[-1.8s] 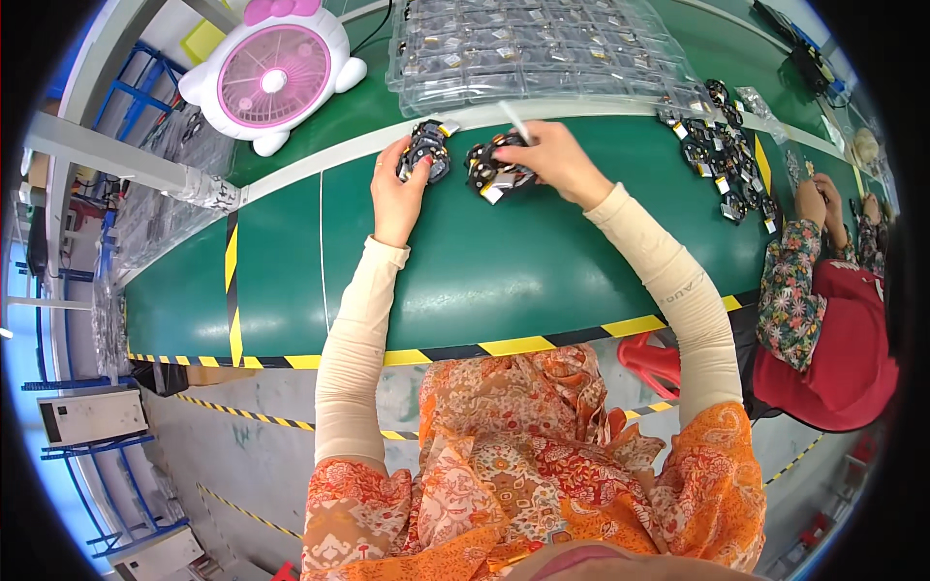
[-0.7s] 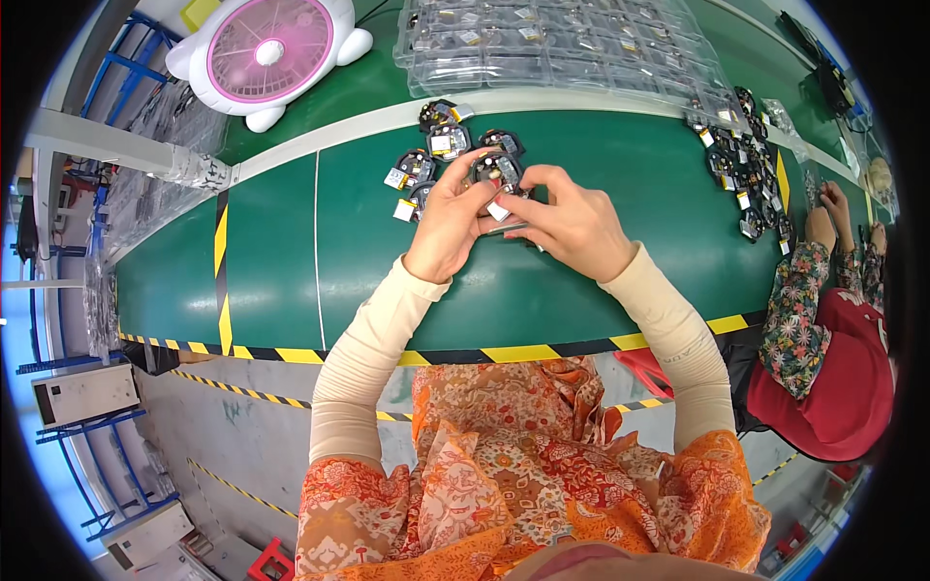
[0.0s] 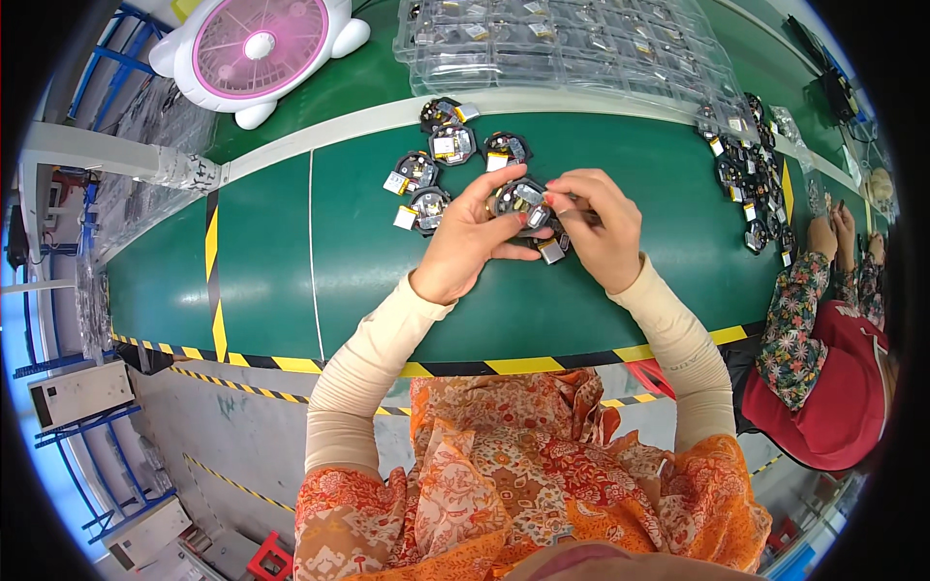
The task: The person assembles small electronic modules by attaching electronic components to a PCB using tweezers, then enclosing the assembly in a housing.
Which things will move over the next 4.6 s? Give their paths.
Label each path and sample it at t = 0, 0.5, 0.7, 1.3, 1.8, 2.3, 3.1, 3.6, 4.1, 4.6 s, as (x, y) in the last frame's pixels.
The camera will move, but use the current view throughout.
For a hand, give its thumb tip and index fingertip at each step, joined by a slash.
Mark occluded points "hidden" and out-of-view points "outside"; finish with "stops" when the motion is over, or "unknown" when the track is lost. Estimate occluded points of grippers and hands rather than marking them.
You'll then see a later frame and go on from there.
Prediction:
metal tweezers: (549, 236) (574, 233) (576, 230) (640, 181) (567, 200) (568, 207) (571, 199) (570, 197) (567, 200) (573, 194)
round black electronic module with battery: (520, 203) (525, 216) (521, 210) (508, 202) (504, 199) (502, 198) (507, 199) stops
left hand: (523, 213)/(528, 174) (514, 209)/(522, 181) (528, 221)/(529, 173) (491, 198)/(515, 181) (489, 194)/(504, 178) (487, 195)/(504, 181) (496, 199)/(508, 181) (494, 197)/(504, 178) (492, 195)/(500, 174) (498, 201)/(503, 177)
right hand: (556, 198)/(556, 183) (556, 209)/(554, 195) (557, 205)/(558, 192) (642, 149)/(598, 148) (562, 193)/(544, 182) (558, 204)/(544, 191) (566, 195)/(548, 186) (564, 193)/(551, 183) (564, 197)/(550, 184) (569, 188)/(557, 175)

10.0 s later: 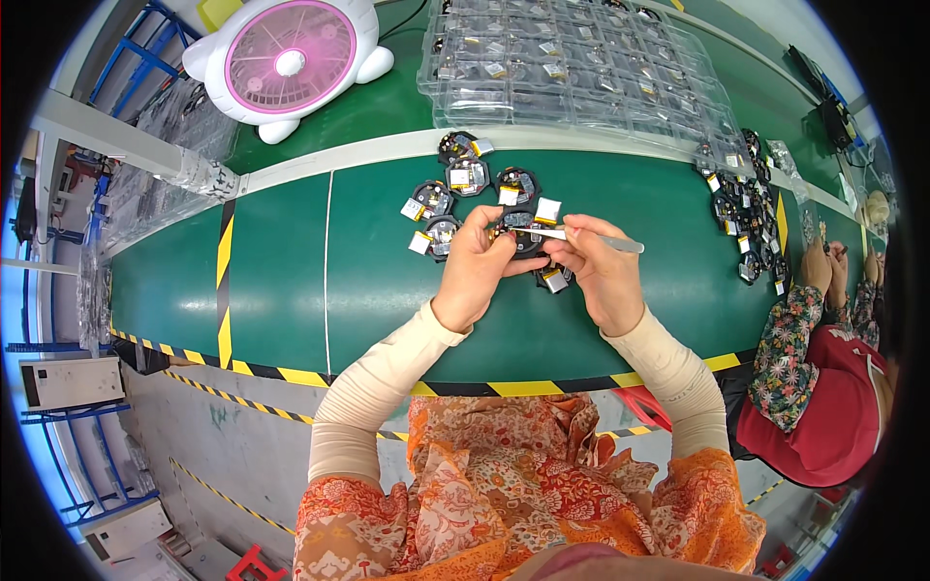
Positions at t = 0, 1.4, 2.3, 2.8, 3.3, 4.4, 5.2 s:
metal tweezers: (580, 237) (578, 238) (582, 228) (533, 282) (529, 283) (568, 222) (563, 241)
round black electronic module with battery: (519, 234) (520, 234) (520, 231) (515, 224) (525, 227) (540, 251) (538, 248)
left hand: (513, 234)/(519, 213) (511, 235)/(517, 214) (510, 229)/(520, 204) (498, 207)/(524, 205) (499, 205)/(530, 204) (528, 256)/(534, 227) (522, 245)/(515, 238)
right hand: (579, 229)/(566, 217) (579, 230)/(564, 217) (582, 219)/(569, 204) (527, 276)/(513, 279) (522, 280)/(510, 289) (564, 229)/(550, 219) (547, 254)/(537, 232)

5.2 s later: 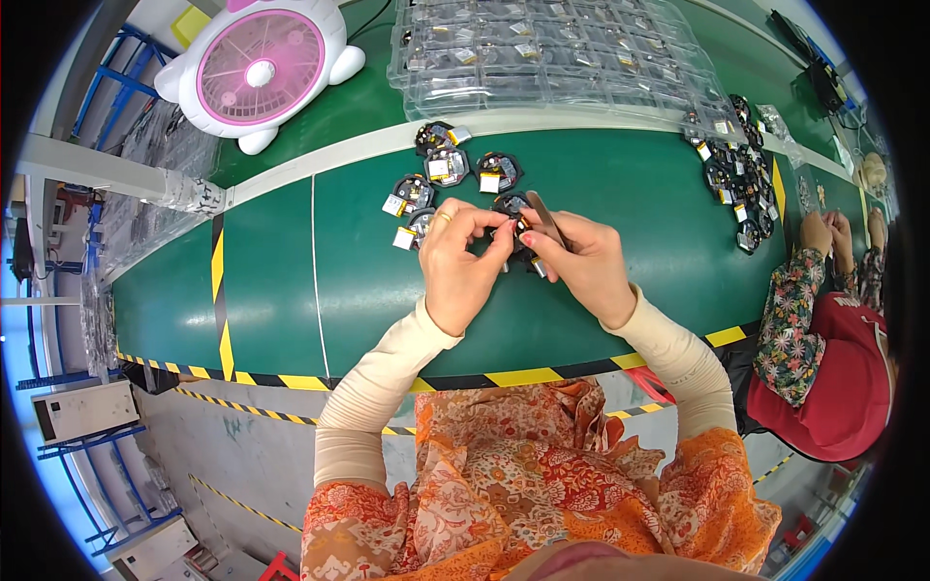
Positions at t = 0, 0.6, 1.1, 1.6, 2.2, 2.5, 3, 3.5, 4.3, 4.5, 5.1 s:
metal tweezers: (548, 224) (562, 221) (592, 168) (576, 219) (553, 281) (561, 293) (570, 245) (620, 219) (568, 230) (567, 239) (567, 222)
round black electronic module with battery: (520, 232) (518, 236) (552, 206) (647, 153) stops
round black electronic module with battery: (538, 263) (538, 263) (538, 263) (538, 263) (531, 227) (527, 230) (530, 242) (505, 226) (499, 221) (500, 221) (506, 224)
left hand: (506, 231)/(498, 224) (508, 234)/(496, 231) (496, 221)/(475, 195) (495, 216)/(494, 199) (539, 248)/(536, 191) (529, 246)/(534, 192) (514, 228)/(530, 203) (497, 225)/(516, 200) (493, 221)/(516, 200) (495, 223)/(517, 201) (500, 223)/(520, 201)
right hand: (532, 238)/(520, 217) (537, 237)/(525, 215) (578, 188)/(567, 181) (575, 227)/(577, 210) (558, 256)/(540, 242) (550, 261)/(539, 247) (549, 228)/(550, 209) (641, 180)/(591, 202) (556, 228)/(543, 219) (548, 234)/(537, 222) (563, 218)/(545, 211)

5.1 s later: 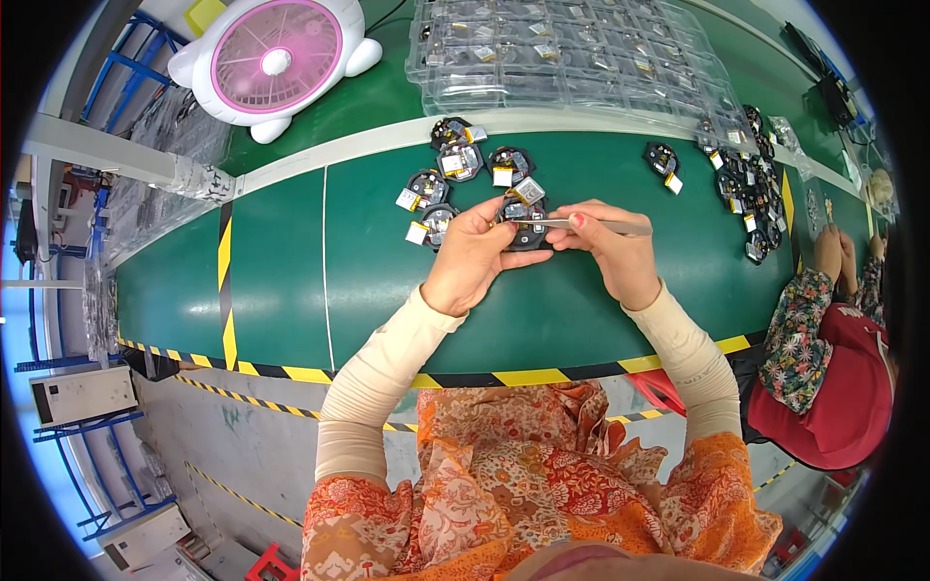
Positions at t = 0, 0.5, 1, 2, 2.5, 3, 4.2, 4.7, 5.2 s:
metal tweezers: (581, 224) (581, 220) (584, 223) (592, 218) (591, 218) (593, 213) stops
right hand: (578, 219)/(560, 212) (577, 216)/(562, 203) (579, 216)/(564, 202) (583, 212)/(569, 202) (583, 210)/(569, 199) (585, 211)/(592, 202) (587, 214)/(607, 212) (587, 211)/(601, 209) (589, 207)/(603, 205)

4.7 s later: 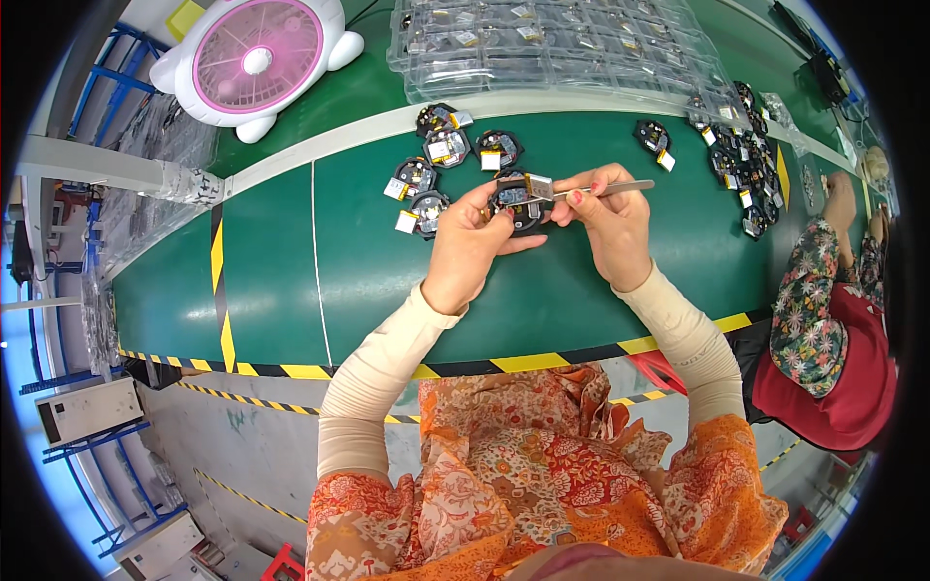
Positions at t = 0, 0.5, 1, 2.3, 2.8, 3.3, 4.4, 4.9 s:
left hand: (511, 212)/(526, 181) (513, 214)/(525, 182) (509, 212)/(524, 182) (493, 204)/(521, 176) (494, 202)/(522, 174) (495, 201)/(523, 172) (495, 203)/(520, 173) (492, 211)/(517, 174)

